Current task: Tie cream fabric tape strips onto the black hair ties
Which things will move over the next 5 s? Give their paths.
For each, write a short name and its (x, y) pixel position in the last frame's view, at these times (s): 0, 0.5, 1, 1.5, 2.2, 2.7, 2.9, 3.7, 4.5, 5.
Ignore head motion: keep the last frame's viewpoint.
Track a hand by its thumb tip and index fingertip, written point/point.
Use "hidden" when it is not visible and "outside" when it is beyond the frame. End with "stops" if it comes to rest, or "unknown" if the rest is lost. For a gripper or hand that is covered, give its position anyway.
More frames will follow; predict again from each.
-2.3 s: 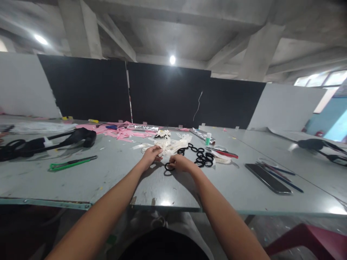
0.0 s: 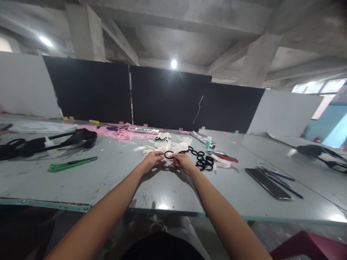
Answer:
left hand: (166, 157)/(165, 155) (165, 159)/(165, 157) (166, 158)/(166, 156) (164, 161)/(167, 157) (165, 160)/(166, 158) (168, 156)/(167, 157) (168, 156)/(167, 156) (168, 155)/(166, 157) (167, 154)/(165, 157) (164, 150)/(165, 153)
right hand: (173, 154)/(171, 157) (173, 154)/(170, 157) (172, 154)/(170, 157) (172, 155)/(170, 158) (172, 155)/(169, 158) (171, 156)/(169, 158) (171, 156)/(169, 159) (170, 156)/(171, 161) (170, 156)/(171, 156) (165, 159)/(162, 150)

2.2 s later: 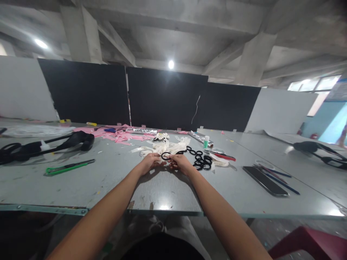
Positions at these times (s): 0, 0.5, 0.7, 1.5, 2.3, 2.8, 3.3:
small cream ribbon bow: (164, 161) (164, 161) (164, 162) (164, 162) (165, 161) (162, 158) (166, 152)
left hand: (163, 161)/(164, 158) (165, 156)/(165, 158) (165, 156)/(165, 156) (166, 155)/(164, 157) (165, 154)/(163, 158) (161, 150)/(163, 153) (162, 149)/(163, 154)
right hand: (170, 156)/(167, 158) (169, 156)/(167, 159) (169, 157)/(167, 159) (168, 156)/(169, 161) (168, 156)/(169, 156) (163, 160)/(159, 151) (169, 152)/(168, 152)

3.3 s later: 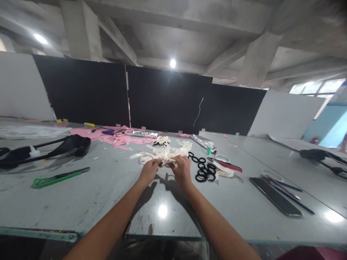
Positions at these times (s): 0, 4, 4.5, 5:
small cream ribbon bow: (167, 162) (161, 138) hidden hidden
right hand: (170, 162)/(169, 162) (164, 137)/(161, 138) (163, 160)/(158, 159) (172, 161)/(171, 161)

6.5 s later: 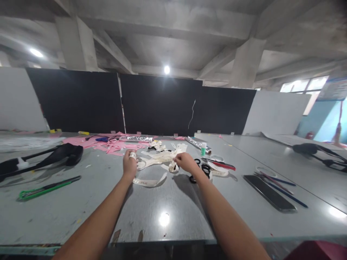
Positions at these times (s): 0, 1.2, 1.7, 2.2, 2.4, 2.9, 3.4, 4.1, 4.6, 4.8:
long tangled cream fabric tape: (157, 160) (176, 171) (182, 174) (180, 173) (177, 172) (171, 165) stops
left hand: (135, 153)/(136, 153) (164, 161)/(166, 159) (172, 166)/(174, 163) (172, 166)/(174, 163) (167, 163)/(175, 156) (164, 156)/(167, 153) (162, 153)/(165, 152) (162, 158)/(164, 155) stops
right hand: (174, 158)/(175, 161) (172, 151)/(170, 149) (173, 147)/(174, 146) (169, 140)/(171, 140) (164, 141)/(164, 141) (164, 145)/(165, 145) (166, 139)/(167, 140) (163, 144)/(164, 146) (163, 152)/(162, 152) (162, 147)/(163, 148)

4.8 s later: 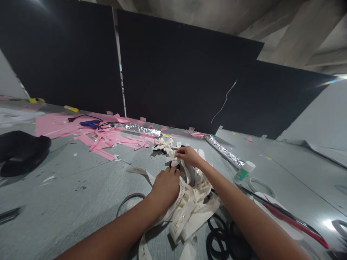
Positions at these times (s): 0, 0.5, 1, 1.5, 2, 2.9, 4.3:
finished hair tie with cream bow: (173, 158) (172, 161) (173, 162) (183, 139) (174, 126) hidden hidden
left hand: (175, 179)/(178, 173) (176, 179)/(180, 174) (178, 181)/(181, 177) (177, 181)/(180, 179) (178, 182)/(181, 178) (179, 180)/(180, 177) (176, 171)/(185, 166)
right hand: (176, 155)/(176, 157) (175, 162)/(173, 161) (174, 164)/(173, 162) (183, 137)/(184, 136) (175, 124)/(176, 125) (152, 148)/(149, 145) (186, 152)/(181, 150)

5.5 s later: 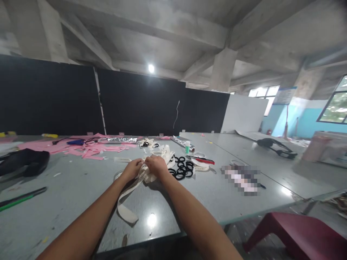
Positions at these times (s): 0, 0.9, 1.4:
left hand: (144, 163)/(144, 166) (140, 161)/(142, 163) (150, 160)/(151, 161)
right hand: (146, 163)/(147, 163) (162, 150)/(160, 152) (154, 154)/(154, 156)

